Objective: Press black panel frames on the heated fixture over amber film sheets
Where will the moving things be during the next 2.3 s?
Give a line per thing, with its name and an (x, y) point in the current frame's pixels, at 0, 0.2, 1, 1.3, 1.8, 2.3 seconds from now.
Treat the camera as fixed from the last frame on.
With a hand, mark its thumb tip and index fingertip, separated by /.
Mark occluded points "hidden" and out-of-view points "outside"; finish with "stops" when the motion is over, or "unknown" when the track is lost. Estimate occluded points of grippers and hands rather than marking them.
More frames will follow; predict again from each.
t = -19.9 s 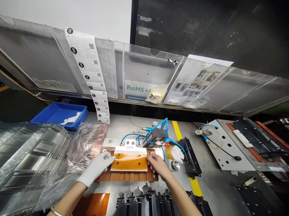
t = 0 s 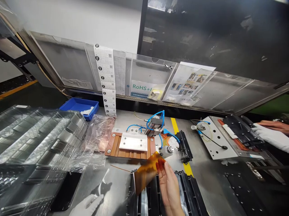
amber film sheet: (147, 172) (163, 164) (135, 193) (135, 167) (134, 143) (134, 143)
right hand: (166, 163)/(163, 160) (178, 159)/(175, 157) (137, 179)/(137, 181) (156, 163)/(154, 171) unknown

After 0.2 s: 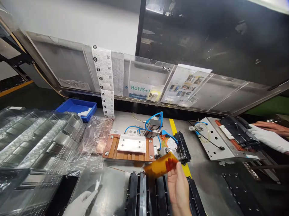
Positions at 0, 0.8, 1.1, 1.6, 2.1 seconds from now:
amber film sheet: (161, 166) (134, 196) (134, 170) (133, 145) (133, 145)
left hand: (97, 191)/(92, 204) (127, 183)/(124, 192) (117, 163)/(116, 167) (122, 140)/(116, 145) (121, 139)/(115, 143)
right hand: (176, 161)/(174, 159) (136, 182)/(135, 183) (154, 165)/(153, 173) unknown

